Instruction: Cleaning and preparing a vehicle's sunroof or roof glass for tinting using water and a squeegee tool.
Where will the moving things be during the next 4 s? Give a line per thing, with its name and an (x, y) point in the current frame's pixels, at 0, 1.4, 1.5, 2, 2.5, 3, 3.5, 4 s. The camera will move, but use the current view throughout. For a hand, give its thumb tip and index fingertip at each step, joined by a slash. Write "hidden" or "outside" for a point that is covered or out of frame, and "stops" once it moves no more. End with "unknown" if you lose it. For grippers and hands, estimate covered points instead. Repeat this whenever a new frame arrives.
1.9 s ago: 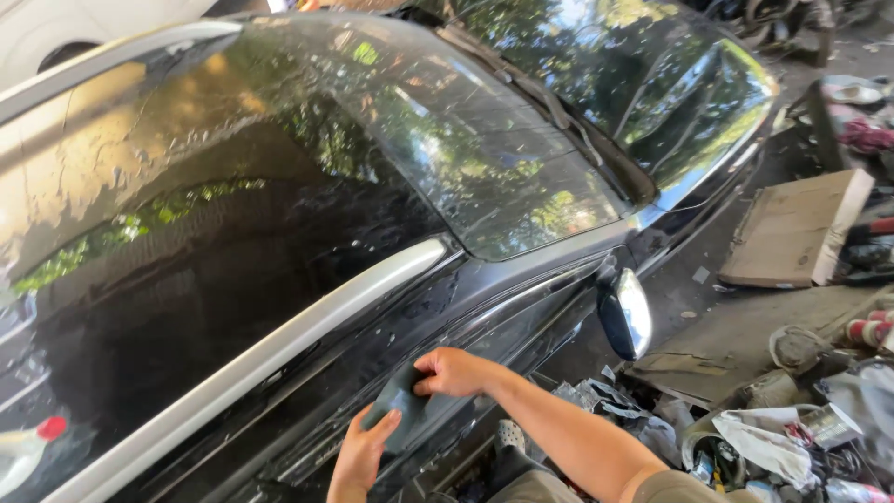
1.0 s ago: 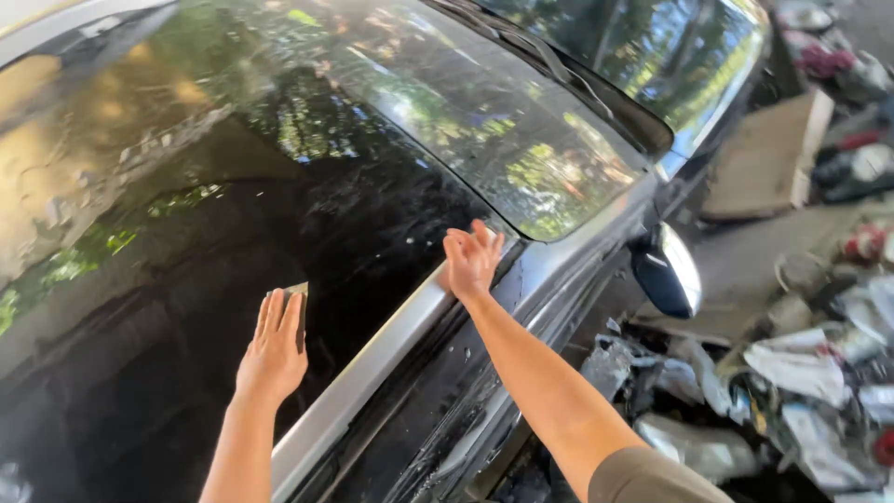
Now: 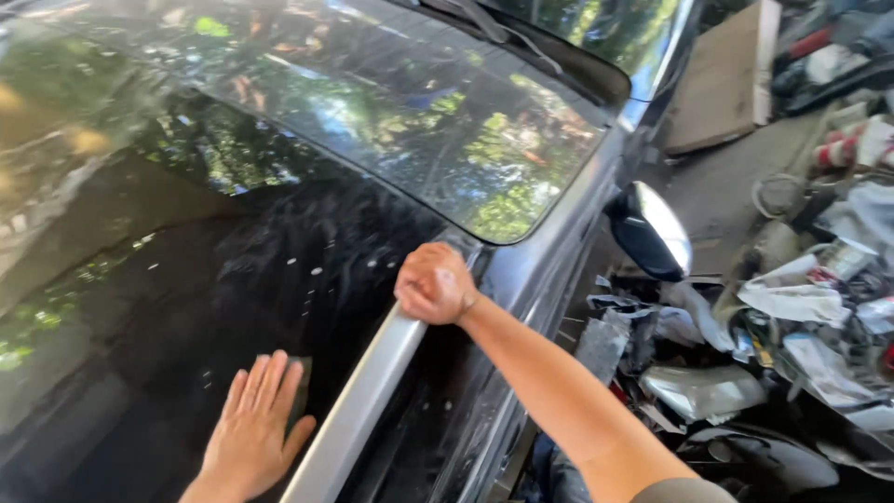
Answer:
gray-green sanding pad: (295, 383) (344, 312) (387, 230) (337, 261) (298, 283) (315, 300) (312, 320) (278, 277)
left hand: (311, 415)/(294, 357) (354, 338)/(355, 289) (386, 261)/(383, 220) (334, 289)/(327, 241) (301, 305)/(285, 260) (318, 313)/(299, 266) (323, 337)/(301, 290) (303, 302)/(265, 266)
right hand: (404, 294)/(409, 294) (394, 280)/(411, 288) (398, 270)/(410, 280) (410, 262)/(416, 274) (419, 257)/(422, 269) (425, 261)/(426, 274) (434, 258)/(435, 271) (428, 259)/(427, 271)

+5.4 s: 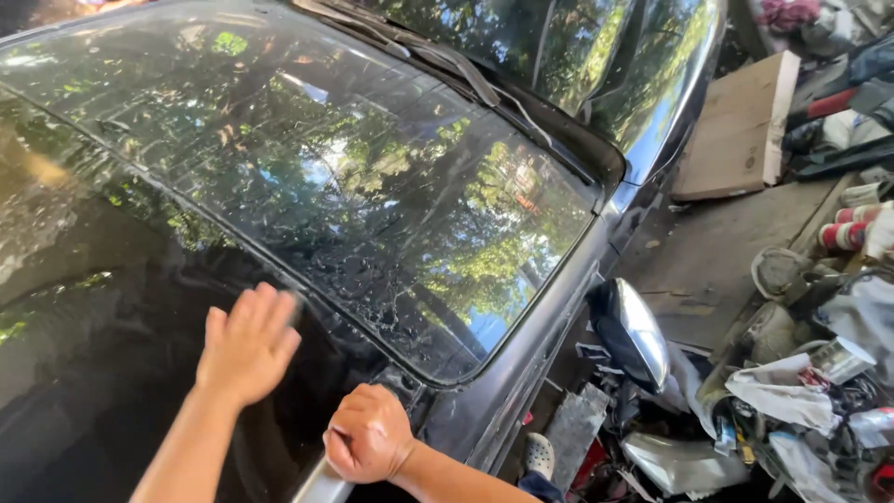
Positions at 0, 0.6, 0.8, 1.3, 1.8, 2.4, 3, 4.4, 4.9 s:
gray-green sanding pad: (288, 306) (285, 324) (254, 248) (286, 255) (274, 296) (323, 404) (544, 433) (378, 333) (391, 348)
left hand: (290, 334)/(283, 294) (292, 347)/(279, 301) (282, 280)/(260, 253) (301, 276)/(285, 245) (292, 323)/(269, 287) (313, 417)/(321, 411) (330, 446)/(291, 413) (366, 491)/(313, 496) (362, 492)/(308, 500)
right hand: (331, 428)/(344, 434) (335, 443)/(347, 447) (340, 440)/(348, 443) (344, 433)/(347, 438) (349, 424)/(352, 431) (347, 390)/(348, 374) (559, 441)/(555, 433) (398, 357)/(379, 318) (412, 367)/(392, 328)

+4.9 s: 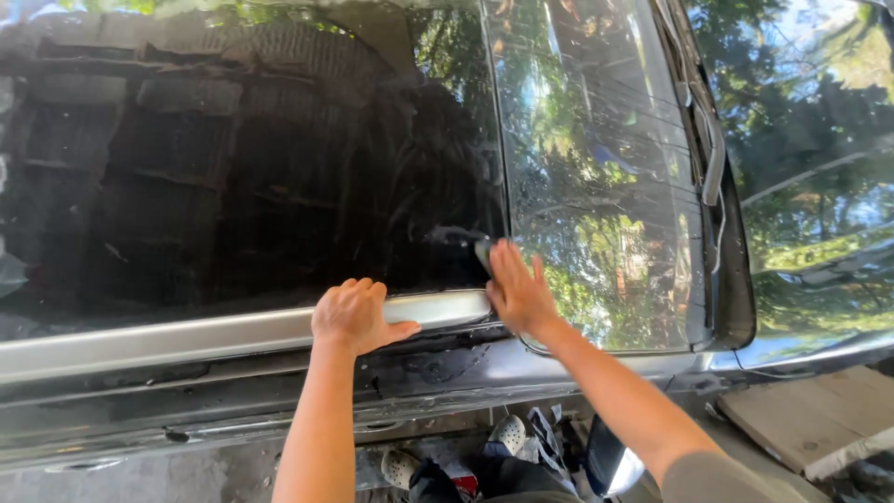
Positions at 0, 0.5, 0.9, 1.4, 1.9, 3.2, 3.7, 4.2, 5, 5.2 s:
gray-green sanding pad: (485, 254) (480, 267) (480, 246) (472, 172) (469, 123) (454, 208) (479, 154) (488, 135) (490, 136) (483, 73)
left hand: (416, 324)/(374, 301) (417, 331)/(374, 310) (419, 333)/(379, 309) (423, 330)/(384, 306) (425, 327)/(384, 308) (431, 340)/(391, 323) (432, 341)/(390, 319) (435, 349)/(395, 327) (434, 338)/(395, 318) (438, 340)/(396, 319)
right hand: (489, 279)/(496, 242) (488, 292)/(490, 255) (486, 270)/(492, 233) (470, 202)/(482, 168) (467, 154)/(478, 124) (462, 235)/(463, 194) (478, 178)/(486, 146) (490, 161)/(495, 130) (493, 157)/(499, 121) (481, 100)/(491, 71)

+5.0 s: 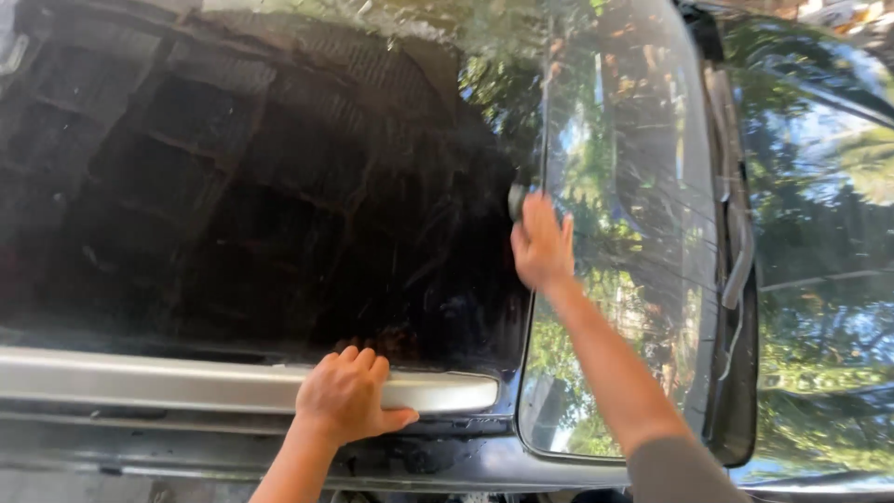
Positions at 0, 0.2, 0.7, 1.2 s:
gray-green sanding pad: (518, 203) (527, 137) (527, 112) (525, 148)
right hand: (516, 224)/(531, 191) (518, 164)/(535, 137) (522, 142)/(538, 111) (528, 172)/(542, 139)

